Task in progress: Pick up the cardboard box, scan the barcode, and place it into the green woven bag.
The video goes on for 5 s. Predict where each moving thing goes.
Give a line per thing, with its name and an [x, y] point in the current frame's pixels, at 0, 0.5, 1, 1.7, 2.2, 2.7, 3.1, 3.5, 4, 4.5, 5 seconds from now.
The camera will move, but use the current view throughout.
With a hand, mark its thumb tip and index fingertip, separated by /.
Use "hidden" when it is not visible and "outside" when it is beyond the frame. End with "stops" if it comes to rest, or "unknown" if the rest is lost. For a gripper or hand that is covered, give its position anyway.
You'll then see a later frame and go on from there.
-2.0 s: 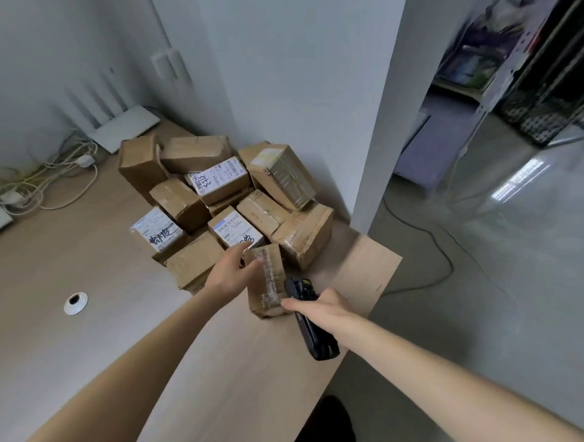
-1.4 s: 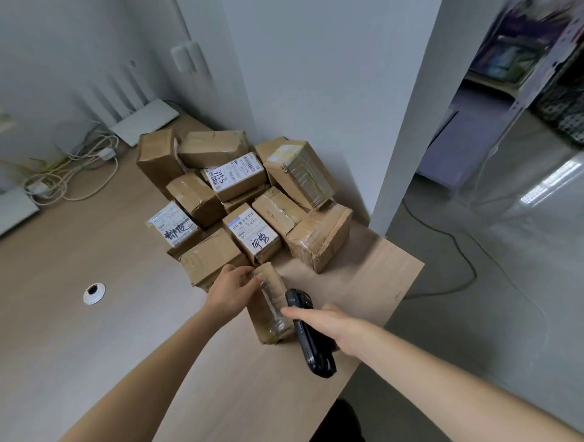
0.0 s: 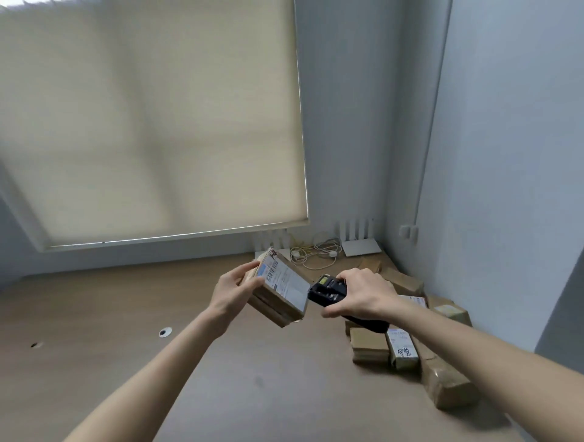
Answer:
black handheld barcode scanner: [345, 303] [299, 296] [216, 318] outside outside outside outside outside outside [132, 435] [340, 421]
taped cardboard box with blue-marked label: [278, 288] [230, 287] [147, 308] outside hidden outside outside outside hidden hidden hidden
left hand: [264, 279]/[263, 263] [215, 274]/[218, 258] [125, 304]/[125, 291] outside unknown
right hand: [319, 313]/[335, 292] [279, 311]/[296, 284] [176, 322]/[206, 310] outside unknown

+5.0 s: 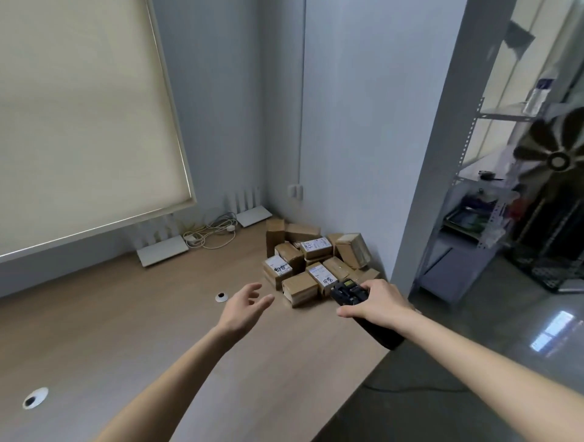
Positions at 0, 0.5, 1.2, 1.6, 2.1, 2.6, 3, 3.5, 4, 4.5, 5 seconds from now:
black handheld barcode scanner: [365, 314] [340, 269] [312, 276] [310, 273] [310, 266] [305, 257] [315, 248] [315, 241] [289, 239] [273, 240] [234, 272]
cardboard box with pale printed label: [299, 288] [299, 288] [299, 288] [296, 289] [284, 274] [271, 262] [271, 240] [252, 246] [206, 242] [193, 248] [127, 300]
left hand: [273, 296]/[262, 287] [284, 261]/[276, 260] [287, 277]/[281, 282] [281, 278]/[280, 284] [274, 272]/[268, 271] [252, 261]/[241, 257] [263, 247]/[252, 232] [235, 241]/[232, 229] [187, 234]/[181, 222] [171, 242]/[166, 229] [94, 306]/[84, 291]
right hand: [331, 312]/[353, 299] [318, 267]/[332, 264] [297, 273]/[306, 273] [294, 268]/[302, 267] [290, 259]/[301, 252] [281, 249]/[294, 235] [292, 246]/[299, 229] [297, 252]/[297, 225] [288, 252]/[282, 228] [274, 255]/[267, 230] [227, 292]/[217, 262]

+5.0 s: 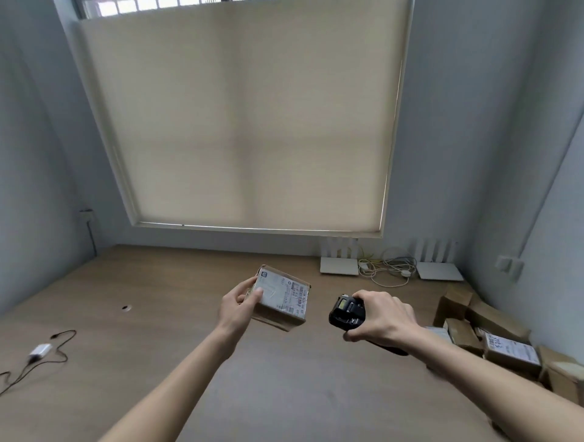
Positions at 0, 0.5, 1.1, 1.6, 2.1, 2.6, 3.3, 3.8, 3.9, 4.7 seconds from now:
black handheld barcode scanner: [360, 322] [123, 347] outside outside outside outside [207, 406] outside outside [485, 373]
cardboard box with pale printed label: [280, 297] [51, 338] outside outside outside outside hidden hidden hidden hidden
left hand: [261, 291]/[261, 279] outside/[7, 332] outside outside outside outside [125, 359]/[138, 336] [394, 380]/[386, 355] [415, 373]/[405, 350] [426, 320]/[418, 313]
right hand: [344, 336]/[350, 304] [70, 361]/[112, 323] outside outside outside outside [166, 402]/[210, 364] outside/[519, 436] outside/[539, 439] [458, 353]/[481, 360]

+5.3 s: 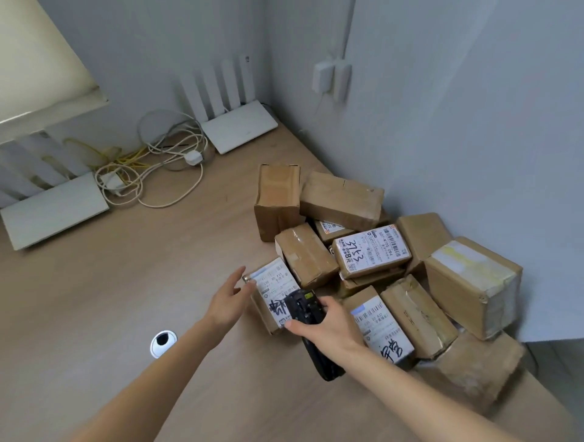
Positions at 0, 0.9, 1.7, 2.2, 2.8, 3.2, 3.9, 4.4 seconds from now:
black handheld barcode scanner: [315, 334] [222, 389] hidden hidden hidden hidden hidden hidden
cardboard box with black scribbled label: [275, 293] [128, 340] hidden hidden hidden hidden hidden hidden
left hand: [252, 280]/[245, 267] [7, 391]/[8, 378] unknown
right hand: [284, 324]/[308, 303] [132, 426]/[199, 314] unknown

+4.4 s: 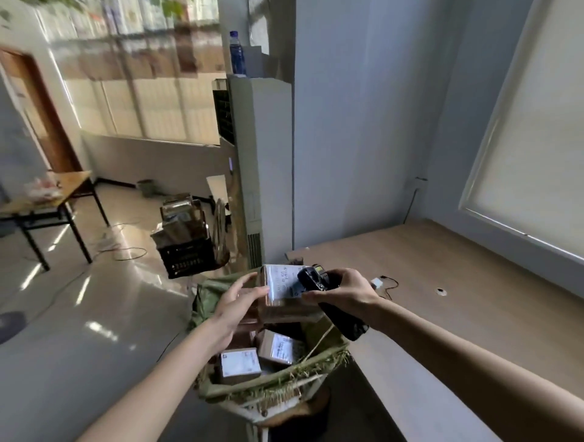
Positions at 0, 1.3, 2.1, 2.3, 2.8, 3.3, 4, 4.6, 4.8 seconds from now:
black handheld barcode scanner: [331, 302] [334, 281] outside hidden hidden hidden hidden hidden hidden
cardboard box with black scribbled label: [288, 292] [287, 325] stops
left hand: [269, 288]/[257, 274] [284, 265]/[283, 262] outside outside unknown
right hand: [302, 297]/[314, 286] [316, 277]/[329, 271] outside unknown

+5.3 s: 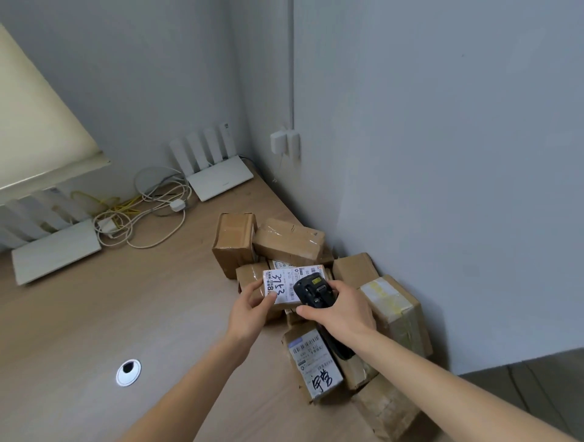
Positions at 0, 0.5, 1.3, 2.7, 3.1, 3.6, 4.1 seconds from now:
black handheld barcode scanner: [323, 314] [257, 428] hidden hidden hidden hidden hidden
flat cardboard box with handwritten number label: [294, 286] [208, 347] hidden hidden hidden hidden hidden
left hand: [276, 294]/[265, 281] [165, 384]/[150, 356] unknown
right hand: [294, 308]/[319, 284] [203, 432]/[245, 373] unknown

